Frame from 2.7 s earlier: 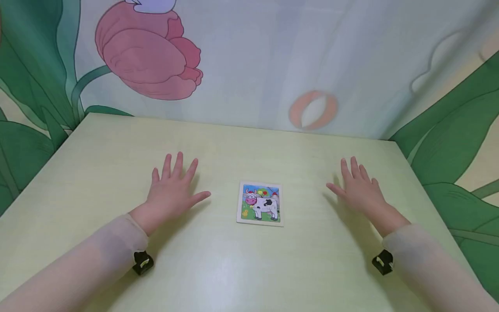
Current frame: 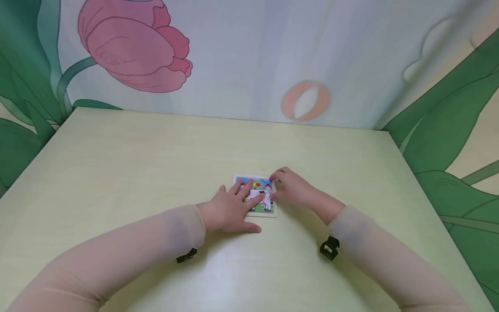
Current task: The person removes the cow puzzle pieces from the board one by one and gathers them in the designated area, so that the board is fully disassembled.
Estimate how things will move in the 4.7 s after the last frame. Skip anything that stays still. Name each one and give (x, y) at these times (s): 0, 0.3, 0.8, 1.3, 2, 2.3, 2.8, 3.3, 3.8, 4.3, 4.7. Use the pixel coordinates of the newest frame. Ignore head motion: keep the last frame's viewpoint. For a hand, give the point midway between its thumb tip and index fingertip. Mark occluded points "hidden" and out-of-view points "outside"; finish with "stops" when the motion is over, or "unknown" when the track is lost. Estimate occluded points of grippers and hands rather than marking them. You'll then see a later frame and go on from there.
blue corner puzzle piece with barn: (268, 185) (268, 184) (269, 185) (268, 183) (308, 181) (321, 183) (344, 184) (353, 186) stops
right hand: (268, 186) (269, 184) (268, 183) (268, 176) (307, 174) (319, 175) (339, 176) (348, 178) unknown

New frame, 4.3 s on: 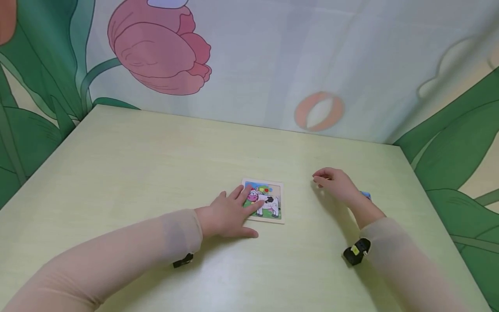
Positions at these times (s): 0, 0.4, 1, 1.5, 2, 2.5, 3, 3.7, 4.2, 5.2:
puzzle piece with sky and colorful trees: (264, 189) (264, 189) (264, 190) (267, 187) (282, 187) (308, 185) (329, 184) (339, 191) stops
right hand: (309, 176) (280, 185) (269, 187) (272, 184) (286, 185) (311, 184) (329, 183) (339, 188) (339, 178) (261, 186)

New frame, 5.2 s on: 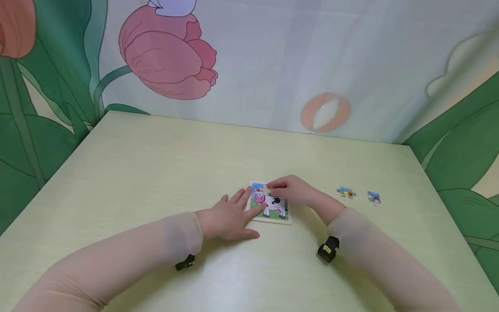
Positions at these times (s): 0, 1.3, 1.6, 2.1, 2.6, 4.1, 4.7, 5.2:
blue corner puzzle piece with cow's horns: (258, 188) (259, 185) (266, 184) (282, 183) (303, 181) hidden (317, 185) (317, 185)
right hand: (268, 187) (263, 180) (268, 179) (284, 178) (304, 176) (286, 193) (281, 198) (282, 195)

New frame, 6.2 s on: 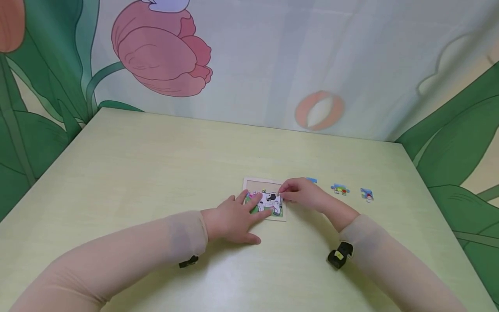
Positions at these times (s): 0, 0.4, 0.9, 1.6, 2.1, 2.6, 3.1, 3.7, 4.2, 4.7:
puzzle piece with cow's black-spotted rump: (275, 198) (281, 197) (304, 201) (333, 205) (360, 210) (372, 214) stops
right hand: (277, 192) (283, 190) (304, 193) (331, 196) (355, 201) (365, 204) (345, 193) (297, 191) (268, 193) (268, 190)

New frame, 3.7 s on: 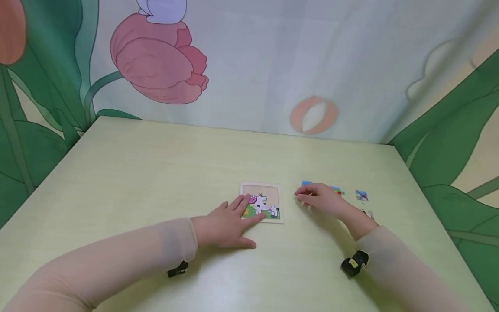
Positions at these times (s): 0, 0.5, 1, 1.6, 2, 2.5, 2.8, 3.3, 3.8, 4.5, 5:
white puzzle piece with cow's torso: (261, 202) (261, 201) (262, 201) (269, 198) (283, 200) (304, 203) (320, 205) (336, 210) stops
right hand: (293, 194) (264, 196) (264, 194) (272, 190) (284, 193) (304, 195) (317, 196) (332, 201) (334, 202) (316, 195) (293, 190)

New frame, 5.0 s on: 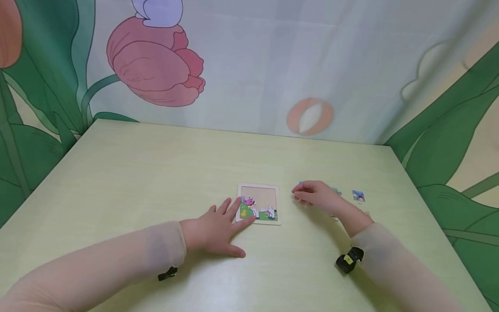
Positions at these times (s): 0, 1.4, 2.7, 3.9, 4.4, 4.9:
puzzle piece with cow's pink snout: (248, 202) (248, 200) (250, 198) (306, 205) (308, 205) hidden
right hand: (290, 191) (251, 195) (254, 192) (305, 198) (306, 196) (277, 203)

